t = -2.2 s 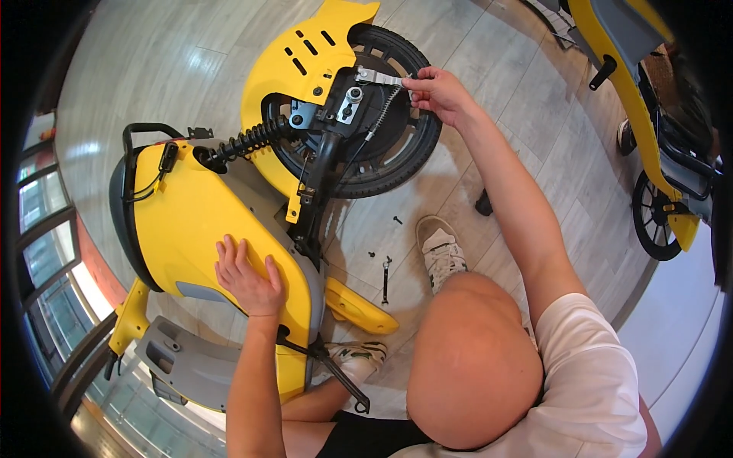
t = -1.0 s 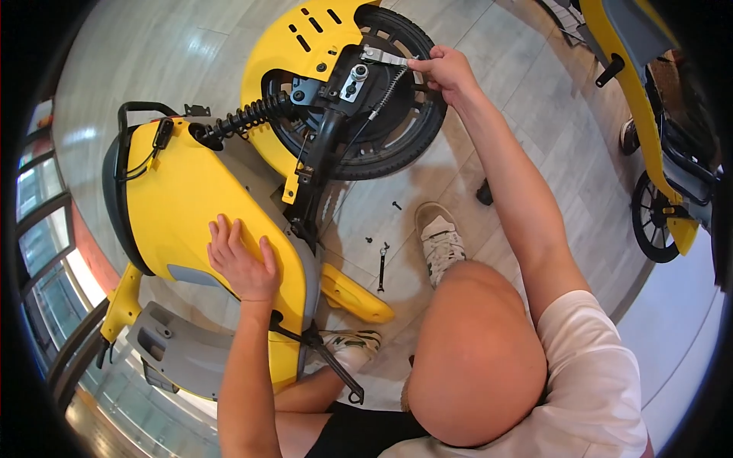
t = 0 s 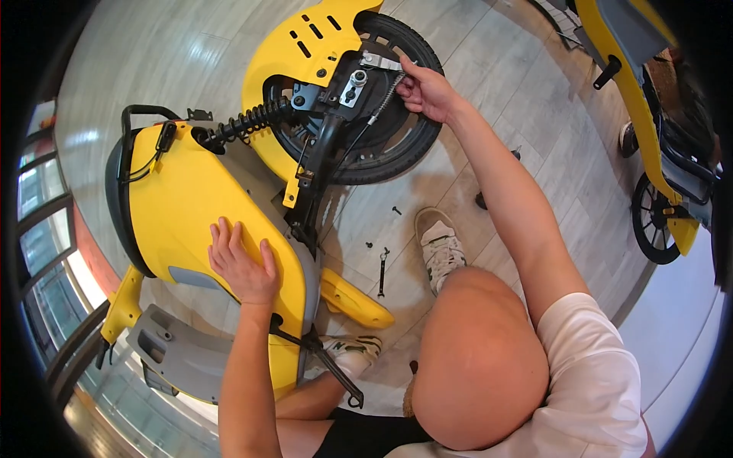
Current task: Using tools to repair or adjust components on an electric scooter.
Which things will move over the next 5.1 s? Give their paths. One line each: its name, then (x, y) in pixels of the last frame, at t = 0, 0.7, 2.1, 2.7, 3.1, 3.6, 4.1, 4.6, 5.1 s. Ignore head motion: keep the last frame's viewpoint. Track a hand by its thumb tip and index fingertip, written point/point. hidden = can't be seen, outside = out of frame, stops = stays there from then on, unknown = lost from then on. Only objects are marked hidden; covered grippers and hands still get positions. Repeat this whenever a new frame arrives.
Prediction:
right hand: (402, 56)/(410, 82) (407, 56)/(412, 83) (413, 109)/(417, 142) (410, 207)/(423, 205) (418, 168)/(419, 168) (395, 213)/(395, 204) (400, 211)/(394, 207) (393, 214)/(396, 205) (394, 215)/(399, 207)

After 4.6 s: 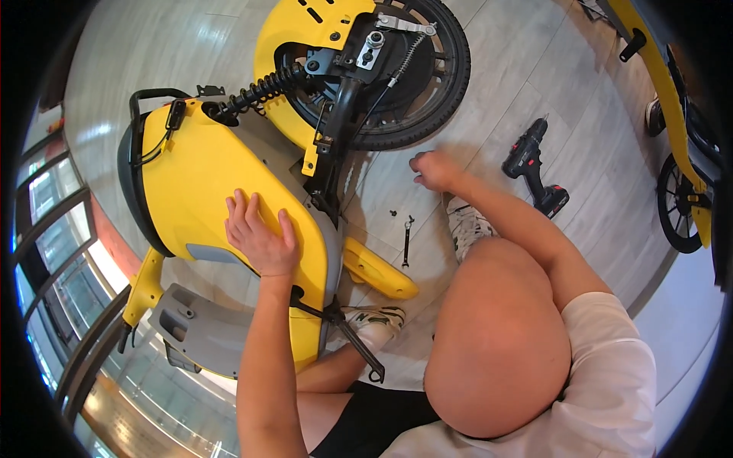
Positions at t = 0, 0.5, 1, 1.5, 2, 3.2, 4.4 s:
black pedal crank arm: (309, 308) (309, 308) (309, 308) (309, 308) (305, 303) (308, 308) (327, 293)
small black bolt: (418, 174) (422, 176) (422, 183) (411, 206) stops
right hand: (418, 182)/(421, 172) (420, 184)/(424, 175) (429, 186)/(431, 172) (470, 201)/(481, 206) (616, 174)/(603, 142) (325, 360)/(319, 326) (386, 329)/(383, 300)

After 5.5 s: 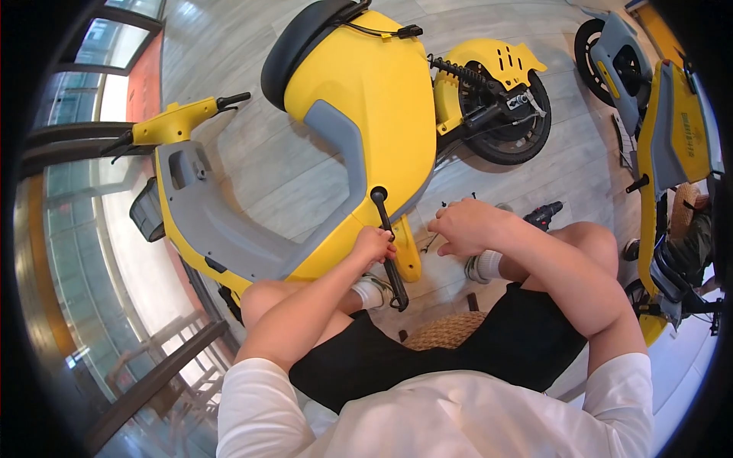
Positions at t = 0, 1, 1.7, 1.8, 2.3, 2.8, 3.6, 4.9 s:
black pedal crank arm: (384, 215) (393, 206) stops
left hand: (389, 231)/(392, 240) (404, 215)/(409, 225) (426, 216)/(415, 225) (416, 218)/(406, 225) (359, 215)/(350, 205) (312, 290)/(288, 291) (336, 302)/(319, 289) (331, 317)/(303, 302)
right hand: (443, 253)/(444, 233) (476, 256)/(475, 236) (506, 244)/(516, 238) (507, 241)/(511, 232) (489, 251)/(489, 235) (486, 267)/(479, 258) (497, 264)/(493, 242) (504, 257)/(491, 229)

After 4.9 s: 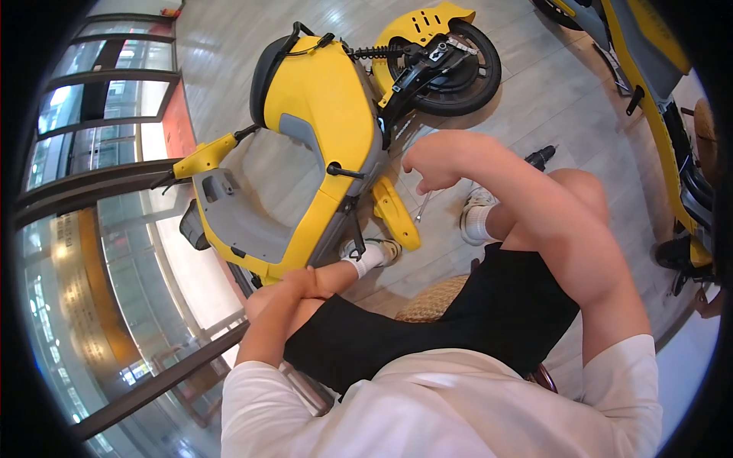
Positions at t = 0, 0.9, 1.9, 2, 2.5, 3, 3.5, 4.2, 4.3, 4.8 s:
left hand: (329, 287)/(308, 277) (351, 229)/(359, 242) (370, 228)/(368, 236) (369, 230)/(367, 239) (383, 208)/(382, 205) (372, 229)/(370, 236) (363, 237)/(358, 242) (367, 244)/(362, 251) (365, 244)/(360, 251) (359, 245)/(356, 252)
right hand: (429, 192)/(417, 170) (432, 177)/(425, 157) (434, 160)/(451, 147) (424, 162)/(450, 152) (419, 172)/(443, 155) (427, 167)/(444, 151) (413, 170)/(417, 165) (375, 146)/(375, 154) (370, 148)/(373, 156) (376, 160)/(380, 166)

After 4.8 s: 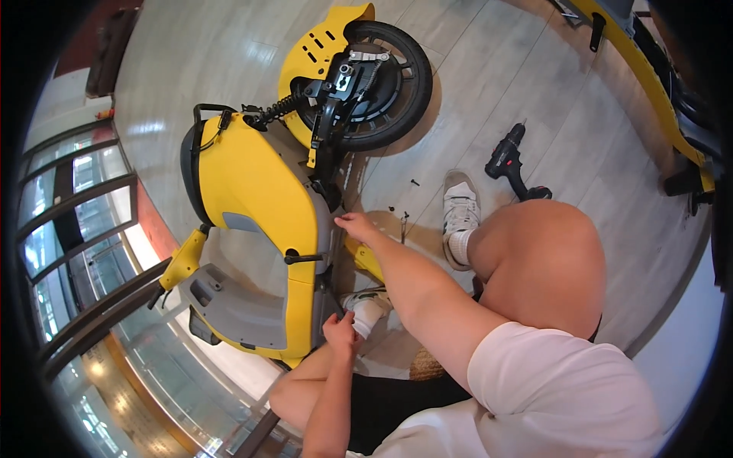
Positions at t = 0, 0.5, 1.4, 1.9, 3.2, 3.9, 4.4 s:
right hand: (332, 218)/(340, 218) (331, 225)/(336, 219) (332, 227)/(339, 224) (323, 235)/(334, 229) (326, 234)/(332, 233) (334, 203)/(335, 208) (328, 201)/(326, 208)

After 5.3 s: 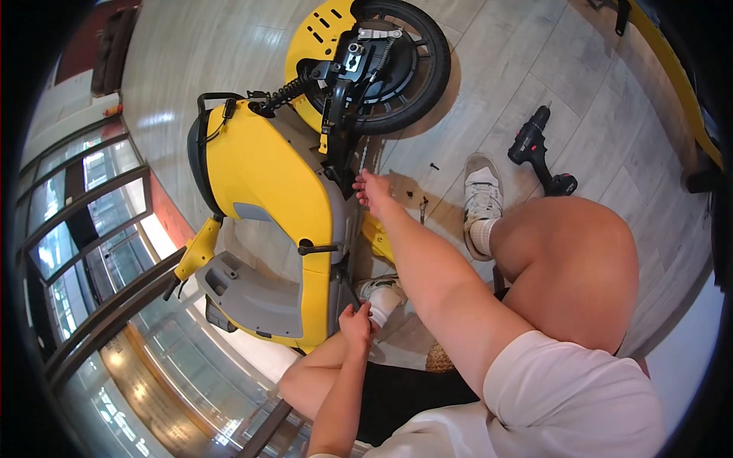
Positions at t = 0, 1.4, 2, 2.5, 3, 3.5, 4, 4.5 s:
yellow plastic cover panel: (377, 237) (377, 237) (377, 237) (377, 237) (377, 237) (377, 237) (368, 247) (381, 275)
left hand: (366, 303)/(365, 308) (366, 303)/(365, 309) (366, 302)/(365, 308) (368, 303)/(368, 306) (374, 302)/(372, 302) (378, 303)/(376, 302) (382, 301)/(380, 301) (390, 287)/(391, 292)
right hand: (362, 169)/(356, 179) (350, 218)/(355, 218) (350, 208)/(355, 212) (367, 215)/(369, 210) (436, 206)/(438, 200) (396, 239)/(402, 225) (399, 251)/(402, 223) (399, 258)/(407, 234)

